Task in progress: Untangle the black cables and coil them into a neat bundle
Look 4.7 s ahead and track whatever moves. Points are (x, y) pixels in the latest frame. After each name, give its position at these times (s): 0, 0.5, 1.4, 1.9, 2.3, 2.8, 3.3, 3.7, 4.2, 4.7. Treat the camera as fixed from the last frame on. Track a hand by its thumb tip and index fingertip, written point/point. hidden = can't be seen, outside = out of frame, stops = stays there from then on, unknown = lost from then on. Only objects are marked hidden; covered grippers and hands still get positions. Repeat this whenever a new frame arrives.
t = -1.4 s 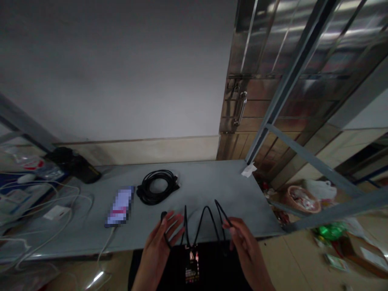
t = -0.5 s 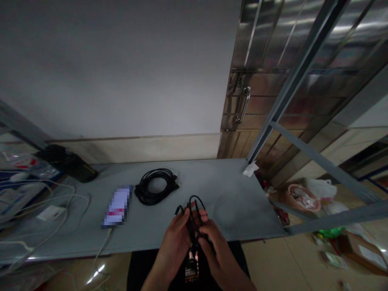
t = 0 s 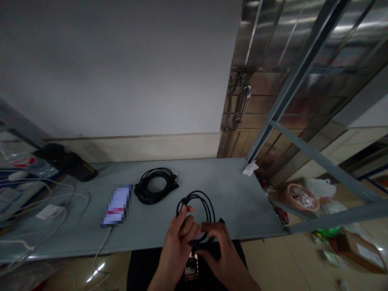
black cable: (197, 213) (201, 219) (159, 172) (163, 176) (191, 171) (191, 171) (191, 172) hidden hidden hidden
bundle of coiled black cable: (156, 185) (156, 185) (156, 185) (161, 186) (188, 181) (191, 181) (190, 180) (190, 178) (189, 177) (186, 178)
left hand: (187, 208)/(193, 211) (178, 226)/(186, 243) (151, 178)/(150, 175) (156, 184)/(151, 172) (186, 181)/(182, 164) (183, 176)/(181, 166) (182, 178)/(182, 165) (183, 175)/(184, 166) (183, 173)/(184, 167) (182, 170)/(183, 167)
right hand: (202, 248)/(206, 238) (215, 231)/(208, 224) (163, 171)/(166, 167) (175, 179)/(171, 170) (201, 174)/(198, 167) (199, 171)/(198, 166) (200, 173)/(198, 163) (200, 177)/(196, 166) (198, 174)/(194, 166) (196, 173)/(194, 168)

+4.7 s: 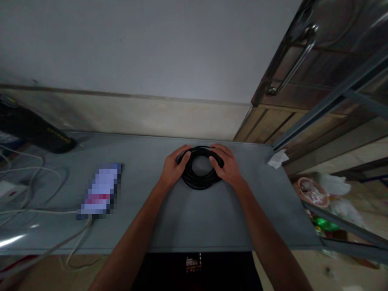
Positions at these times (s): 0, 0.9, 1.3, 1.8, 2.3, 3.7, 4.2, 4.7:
bundle of coiled black cable: (200, 167) (203, 170) (202, 169) (199, 168) (196, 169) (236, 159) stops
left hand: (190, 153)/(192, 148) (140, 145)/(148, 157) (142, 144)/(149, 162) (152, 144)/(155, 164) (150, 148)/(153, 168) (145, 147)/(148, 164) stops
right hand: (211, 158)/(207, 151) (217, 160)/(213, 165) (206, 167)/(214, 177) (206, 166)/(213, 177) (207, 166)/(213, 178) (224, 172)/(228, 167) (228, 170)/(232, 167) (230, 167)/(230, 167)

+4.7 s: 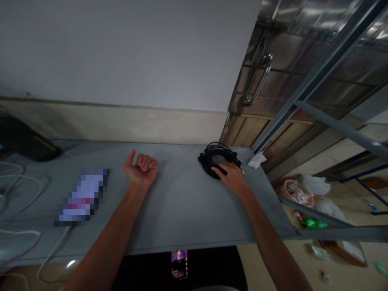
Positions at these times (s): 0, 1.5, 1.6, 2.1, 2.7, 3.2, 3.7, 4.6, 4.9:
black cable: hidden (247, 138) (239, 143) (218, 161) (276, 126) (207, 170) (174, 198) (176, 192) (179, 220)
left hand: (134, 150)/(136, 166) (141, 147)/(141, 163) (140, 146)/(140, 163) (141, 147)/(141, 162) (140, 145)/(143, 162) (186, 230)/(186, 195) (182, 204)/(184, 191) (94, 207)/(104, 199) (18, 231)/(43, 213)
right hand: (214, 168)/(214, 169) (249, 150)/(250, 149) (237, 152)/(241, 151) (214, 164)/(216, 171) (307, 142)/(277, 149) (234, 173)/(221, 186) (186, 199)/(179, 205) (264, 186)/(245, 187) (321, 201)/(296, 204)

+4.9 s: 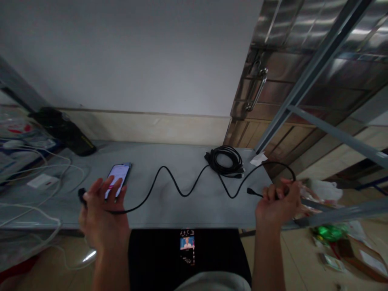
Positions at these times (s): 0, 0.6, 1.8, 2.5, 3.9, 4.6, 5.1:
black cable: (191, 188) (187, 182) (173, 180) (171, 184) (169, 182) stops
black cable: hidden hidden hidden hidden (225, 158) (234, 98) (170, 138)
right hand: (299, 178)/(283, 185) (311, 184)/(289, 186) (167, 204)/(170, 205) (181, 201)/(174, 203) (219, 170)/(220, 169) (249, 68)/(248, 89) unknown

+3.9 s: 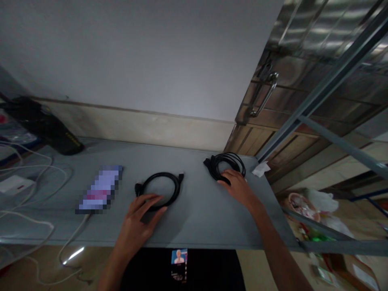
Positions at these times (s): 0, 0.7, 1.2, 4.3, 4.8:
black cable: (227, 167) (247, 105) (167, 148) (156, 175) (147, 186)
left hand: (165, 208)/(162, 198) (169, 211)/(168, 200) (170, 174)/(169, 161) unknown
right hand: (220, 179)/(220, 178) (274, 71)/(267, 96) unknown

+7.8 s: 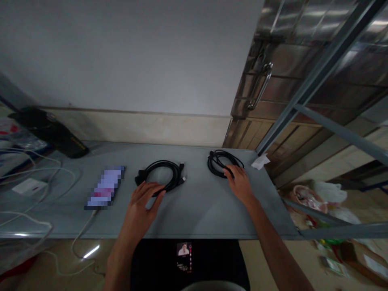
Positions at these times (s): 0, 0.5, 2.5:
black cable: (226, 163) (247, 160) (187, 195)
left hand: (164, 193)/(165, 187) (173, 198)/(177, 192) (44, 210)/(91, 191)
right hand: (225, 169)/(223, 169) (262, 166)/(251, 168) (302, 193)/(295, 189)

